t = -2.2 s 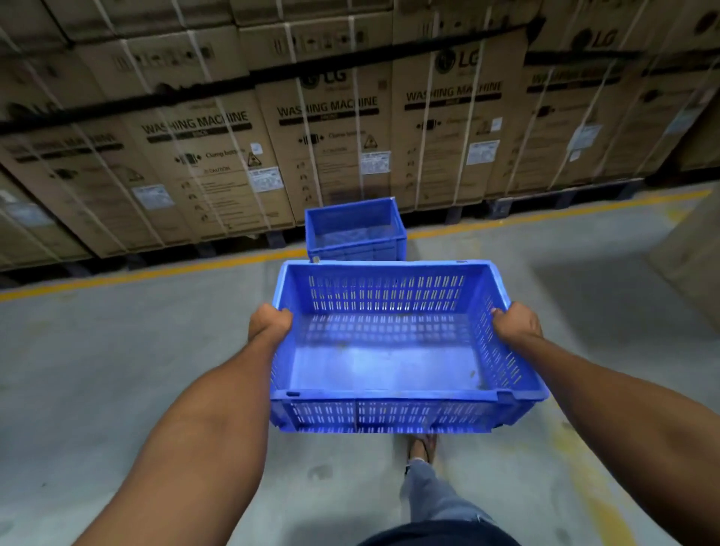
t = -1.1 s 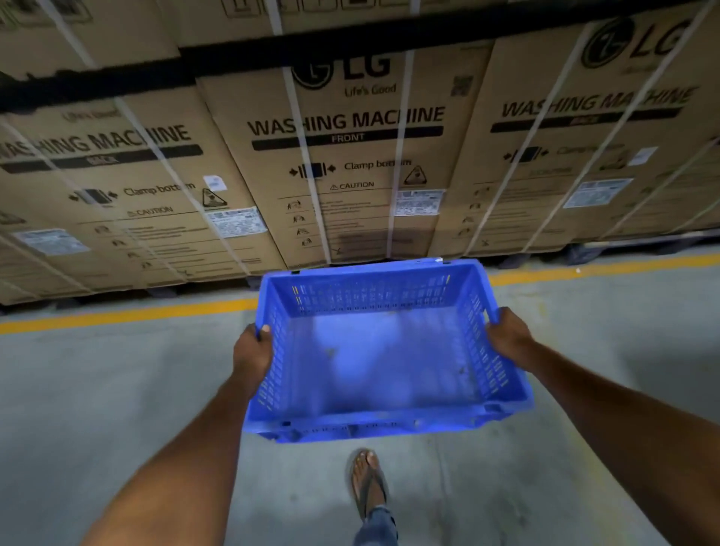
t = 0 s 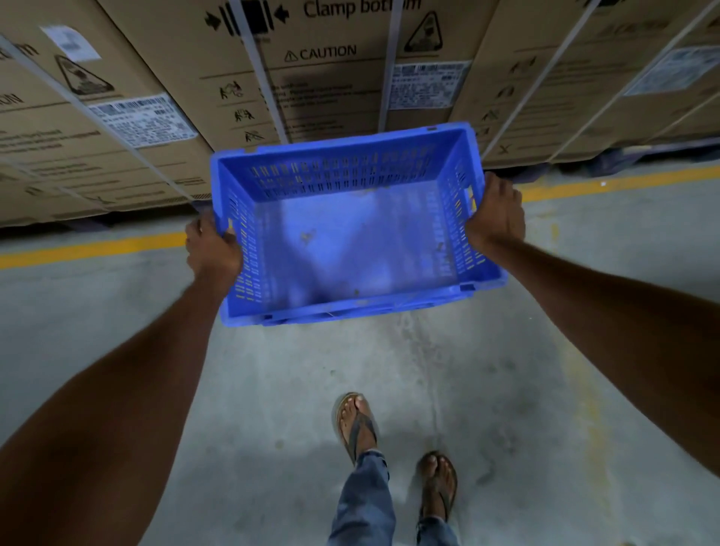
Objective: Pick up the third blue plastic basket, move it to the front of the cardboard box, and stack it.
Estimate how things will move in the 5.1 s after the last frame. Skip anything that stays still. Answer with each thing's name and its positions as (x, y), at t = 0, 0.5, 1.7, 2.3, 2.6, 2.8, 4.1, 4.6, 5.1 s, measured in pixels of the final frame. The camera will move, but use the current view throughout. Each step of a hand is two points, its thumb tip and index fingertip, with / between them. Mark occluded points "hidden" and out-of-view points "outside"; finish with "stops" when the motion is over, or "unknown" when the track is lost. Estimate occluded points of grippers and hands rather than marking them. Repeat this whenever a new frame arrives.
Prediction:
blue plastic basket: (354, 225) (363, 248) (373, 282) (372, 279) (372, 275) (372, 275) (372, 278) (372, 279) (369, 270)
left hand: (234, 234)/(223, 223) (353, 324)/(337, 297) (353, 310)/(337, 292) (354, 311)/(338, 287) (354, 305)/(335, 286) (354, 305)/(337, 283) (354, 308)/(338, 287) (355, 308)/(335, 284) (338, 322)/(337, 290)
right hand: (478, 219)/(485, 188) (393, 294)/(404, 287) (409, 310)/(420, 286) (434, 294)/(429, 283) (434, 290)/(428, 277) (434, 289)/(429, 281) (433, 289)/(429, 280) (434, 291)/(426, 269) (438, 324)/(426, 285)

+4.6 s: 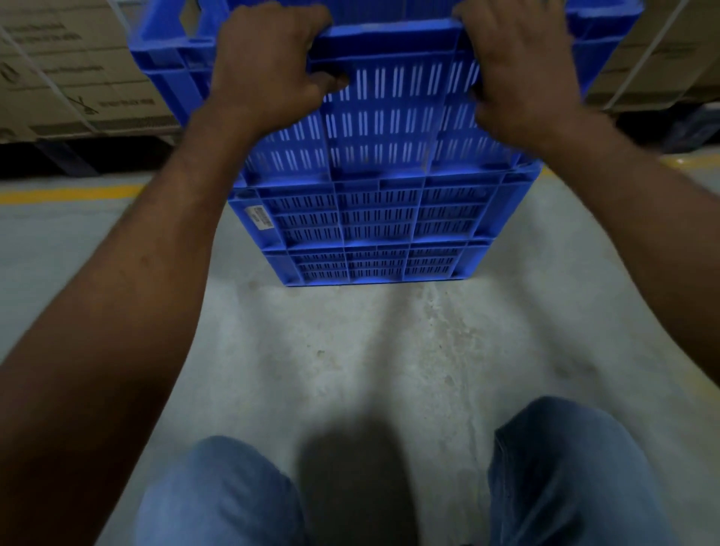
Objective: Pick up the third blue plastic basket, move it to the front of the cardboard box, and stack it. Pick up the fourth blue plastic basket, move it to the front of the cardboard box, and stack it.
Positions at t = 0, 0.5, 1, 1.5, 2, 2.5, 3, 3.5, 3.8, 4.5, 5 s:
blue plastic basket: (380, 68) (373, 51) stops
left hand: (345, 71)/(316, 46) (312, 86)/(316, 39) unknown
right hand: (484, 67)/(471, 9) (495, 103)/(473, 27) unknown

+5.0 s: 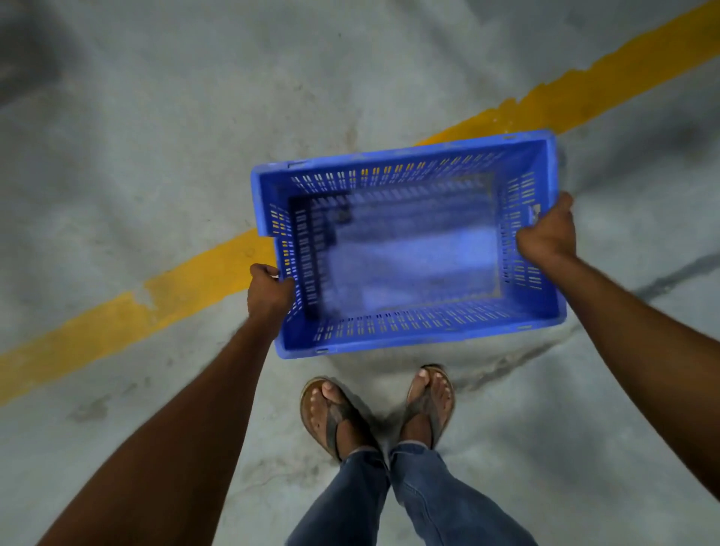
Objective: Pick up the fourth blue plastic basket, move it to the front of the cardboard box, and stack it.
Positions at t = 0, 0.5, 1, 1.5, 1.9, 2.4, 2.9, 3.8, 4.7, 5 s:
blue plastic basket with broken handle: (411, 245) (410, 281) (361, 359) hidden hidden hidden hidden hidden hidden hidden
left hand: (290, 279)/(275, 277) (232, 292)/(221, 301) outside unknown
right hand: (525, 224)/(555, 199) (572, 246)/(582, 236) outside unknown

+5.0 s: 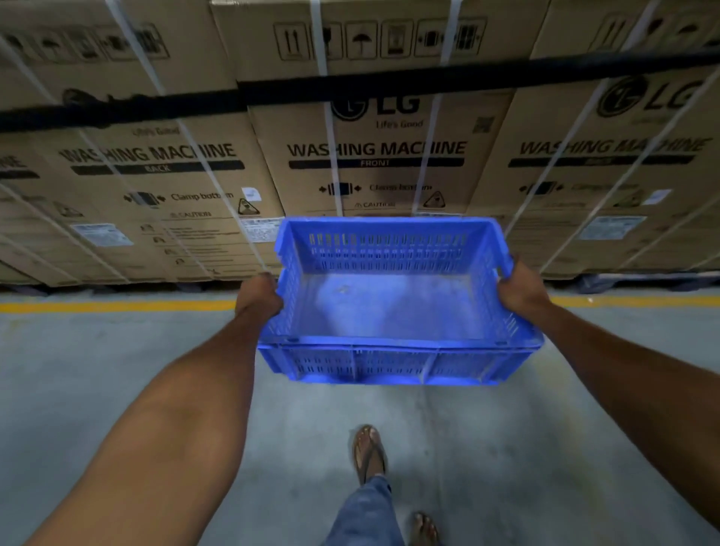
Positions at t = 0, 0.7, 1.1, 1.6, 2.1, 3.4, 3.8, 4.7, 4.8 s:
blue plastic basket with broken handle: (394, 301) (392, 257) (392, 257) (394, 266) (399, 276) (398, 286) stops
left hand: (277, 305)/(274, 294) (297, 275)/(291, 266) (346, 280)/(336, 290) (348, 319)/(350, 309) (353, 330)/(353, 321) (352, 333)/(347, 322) stops
right hand: (497, 270)/(508, 260) (483, 247)/(492, 231) (436, 281)/(437, 270) (433, 321)/(431, 310) (443, 329)/(441, 319) (445, 332)/(439, 320) stops

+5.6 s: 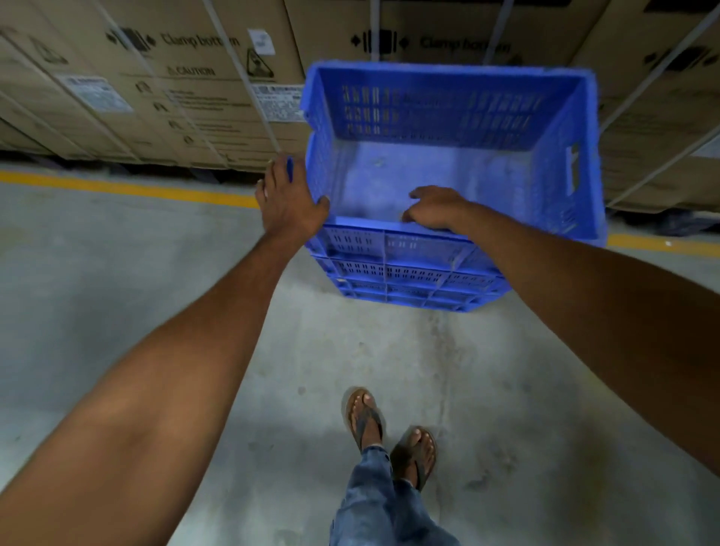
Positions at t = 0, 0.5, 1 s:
left hand: (322, 200)/(296, 162) (298, 181)/(284, 153) (303, 182)/(276, 145)
right hand: (402, 215)/(414, 191) (425, 225)/(402, 201) (427, 187)/(447, 212)

